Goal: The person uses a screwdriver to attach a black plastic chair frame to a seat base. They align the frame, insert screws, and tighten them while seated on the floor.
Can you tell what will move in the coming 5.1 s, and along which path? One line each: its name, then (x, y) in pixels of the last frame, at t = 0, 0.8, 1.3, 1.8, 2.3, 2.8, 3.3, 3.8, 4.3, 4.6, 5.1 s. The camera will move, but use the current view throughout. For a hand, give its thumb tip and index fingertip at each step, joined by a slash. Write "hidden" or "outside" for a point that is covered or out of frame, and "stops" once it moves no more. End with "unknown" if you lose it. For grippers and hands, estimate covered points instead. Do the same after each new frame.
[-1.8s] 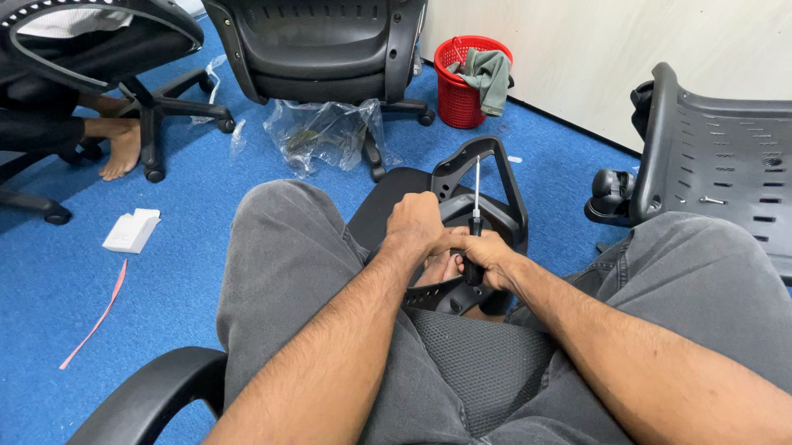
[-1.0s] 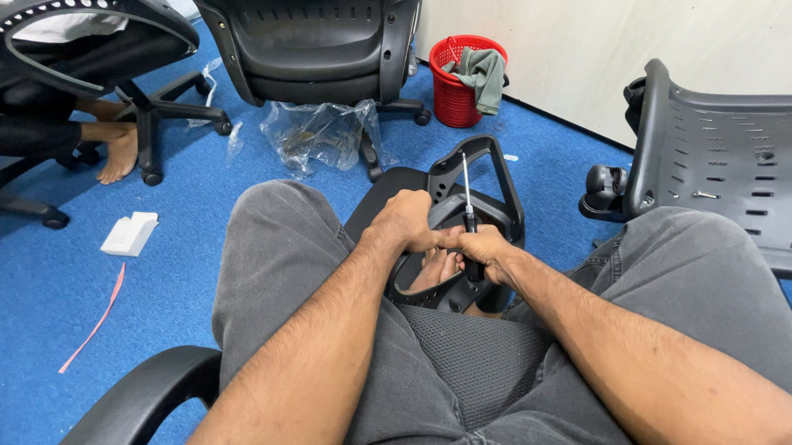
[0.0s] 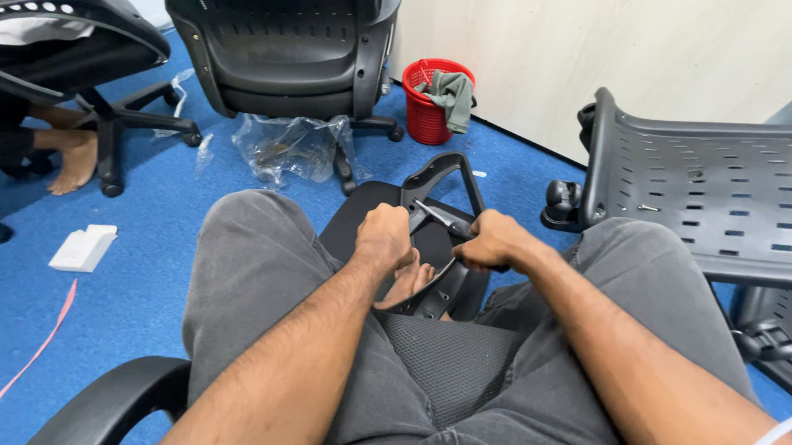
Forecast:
black-handled screwdriver: (460, 230) (453, 262) (452, 260) (455, 262) (435, 263) (427, 268) (424, 266) (424, 268) (428, 264) (419, 270) (435, 252)
black plastic armrest frame: (427, 260) (418, 263) (417, 259) (412, 262) (401, 266) (401, 268) (400, 266) (400, 266) (403, 268) (409, 266) (409, 259)
left hand: (408, 254)/(397, 235) (395, 250)/(385, 241) (393, 246)/(386, 243) (387, 245)/(375, 243) (375, 215)/(365, 243) (356, 214)/(359, 239) (352, 215)/(355, 232) (352, 217)/(356, 235) (363, 223)/(365, 245) (383, 222)/(365, 248) (387, 210)/(375, 238)
right hand: (458, 252)/(475, 261) (462, 269)/(464, 265) (458, 267)/(457, 268) (461, 267)/(462, 264) (444, 266)/(443, 269) (434, 273)/(435, 276) (434, 271)/(432, 276) (432, 270)/(430, 280) (440, 278)/(446, 269) (423, 279)/(446, 296) (448, 254)/(463, 262)

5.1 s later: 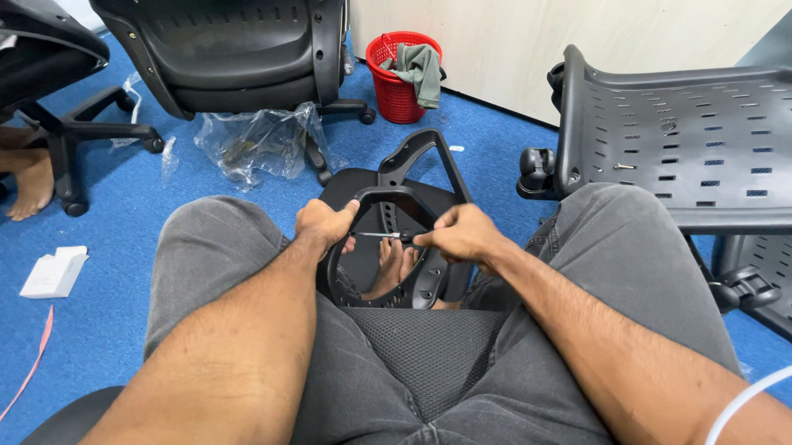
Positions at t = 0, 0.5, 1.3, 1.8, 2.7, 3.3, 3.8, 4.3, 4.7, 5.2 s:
black-handled screwdriver: (408, 237) (411, 220) (416, 220) (415, 221) (405, 230) (407, 234) (402, 238) (396, 239) (399, 255) (404, 249)
right hand: (422, 238)/(439, 243) (430, 210)/(435, 207) (434, 226)/(443, 210) (429, 230)/(446, 218) (418, 226)/(431, 229) (413, 230)/(430, 246) (415, 236)/(436, 253) (412, 255)/(431, 243) (411, 240)/(437, 246) (410, 243)/(417, 262)

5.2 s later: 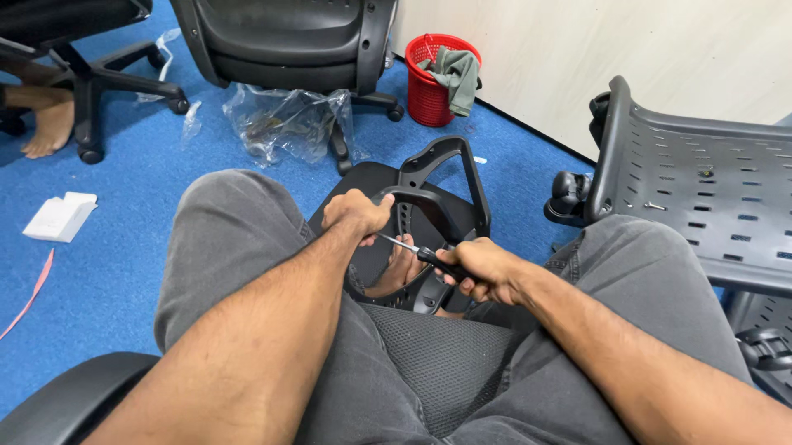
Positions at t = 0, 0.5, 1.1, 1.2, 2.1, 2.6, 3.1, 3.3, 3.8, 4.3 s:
black-handled screwdriver: (428, 256) (425, 248) (433, 248) (433, 250) (432, 246) (436, 237) (430, 247) (431, 250) (437, 240) (438, 254)
right hand: (435, 251)/(439, 272) (438, 253)/(444, 253) (436, 248)/(443, 267) (436, 249)/(437, 269) (431, 245)/(440, 250) (434, 246)/(448, 241) (429, 248)/(443, 269) (426, 247)/(445, 272) (436, 244)/(448, 239) (431, 249)/(438, 270)

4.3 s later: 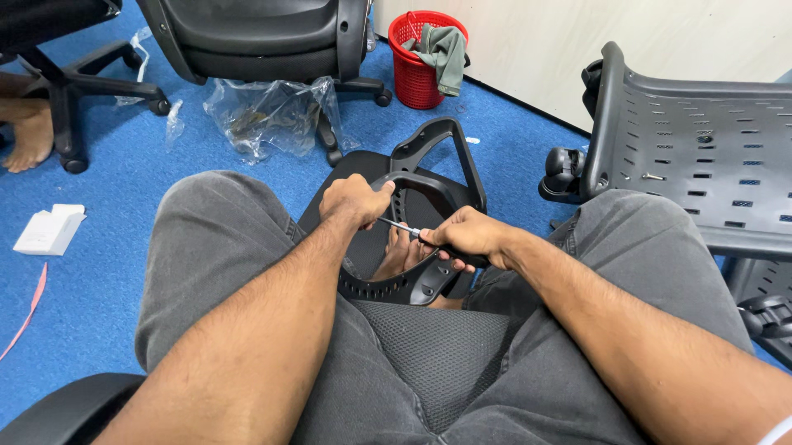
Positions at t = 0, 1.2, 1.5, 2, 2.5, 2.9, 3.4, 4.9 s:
black-handled screwdriver: (429, 239) (421, 251) (415, 251) (418, 252) (424, 254) (438, 249) (443, 251) (434, 232)
black plastic armrest frame: (398, 237) (397, 243) (390, 246) (394, 250) (395, 249) (403, 250) (413, 248) (385, 237)
left hand: (391, 181)/(372, 220) (376, 198)/(359, 226) (373, 200)/(351, 228) (375, 203)/(356, 232) (381, 199)/(361, 232) (393, 196)/(372, 228) (405, 195)/(383, 225) (376, 191)/(347, 201)
right hand: (422, 233)/(431, 255) (416, 247)/(425, 272) (409, 244)/(419, 271) (410, 241)/(417, 269) (418, 239)/(415, 271) (425, 257)/(436, 252) (432, 252)/(443, 271) (419, 222)/(422, 247)

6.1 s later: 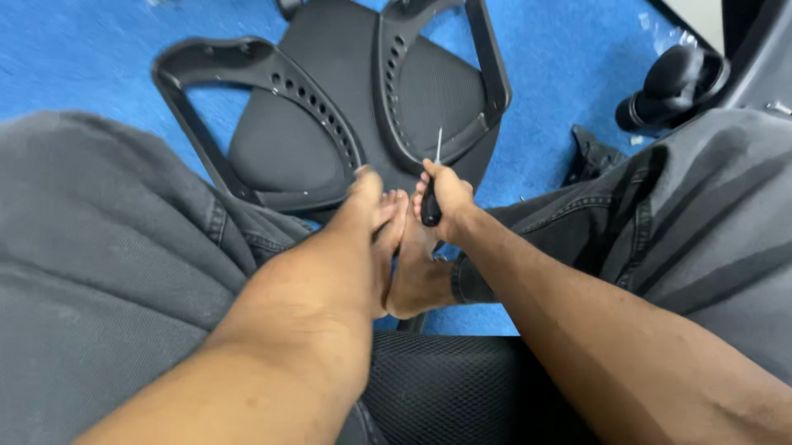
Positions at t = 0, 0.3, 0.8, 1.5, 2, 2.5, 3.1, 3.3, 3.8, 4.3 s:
black-handled screwdriver: (433, 185) (424, 185) (416, 190) (416, 224) (438, 180) (351, 196) (346, 233) (338, 227) (317, 254) (322, 261)
black plastic armrest frame: (441, 77) (404, 88) (365, 110) (324, 246) (363, 236) (305, 258) (252, 263) (254, 260) (211, 270) (216, 282)
left hand: (385, 162)/(391, 183) (374, 134)/(375, 153) (365, 142)/(361, 142) (301, 222)/(316, 217) (355, 211)/(362, 251) (346, 162)/(349, 183) (235, 170)/(286, 209) (293, 204)/(271, 218) (276, 222)/(256, 225) (268, 225)/(252, 234)
right hand: (423, 160)/(422, 177) (418, 169)/(415, 184) (405, 169)/(403, 187) (387, 194)/(398, 211) (394, 202)/(406, 222) (339, 238)/(368, 229) (309, 222)/(310, 238) (304, 225)/(306, 242) (286, 244)/(290, 267) (288, 258)/(298, 282)

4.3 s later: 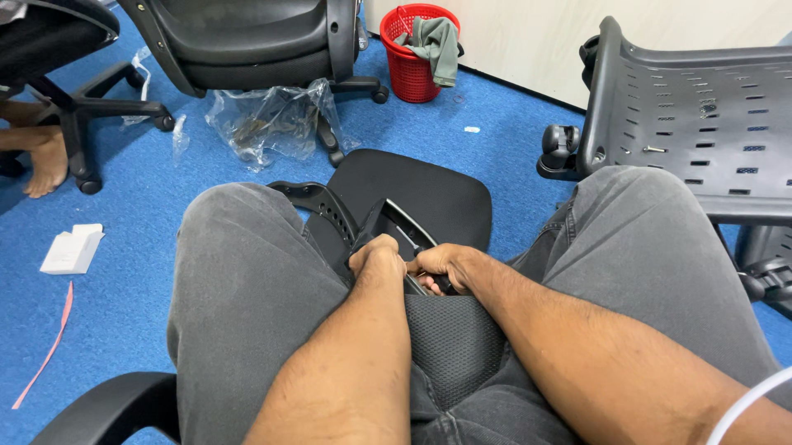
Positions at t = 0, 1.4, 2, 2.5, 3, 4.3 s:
black-handled screwdriver: (428, 262) (440, 263) (520, 189) (496, 231) (480, 178) (470, 164)
black plastic armrest frame: (394, 242) (400, 236) (422, 215) (419, 211) (421, 192) (426, 226)
left hand: (393, 235)/(380, 246) (397, 241)/(396, 249) (385, 229)/(391, 231) (369, 230)/(378, 224) (375, 225)/(382, 216) (427, 218)/(430, 212)
right hand: (401, 265)/(414, 277) (419, 263)/(427, 277) (472, 201)/(499, 215) (466, 193)/(483, 211) (454, 166)/(454, 175) (438, 160)/(452, 172)

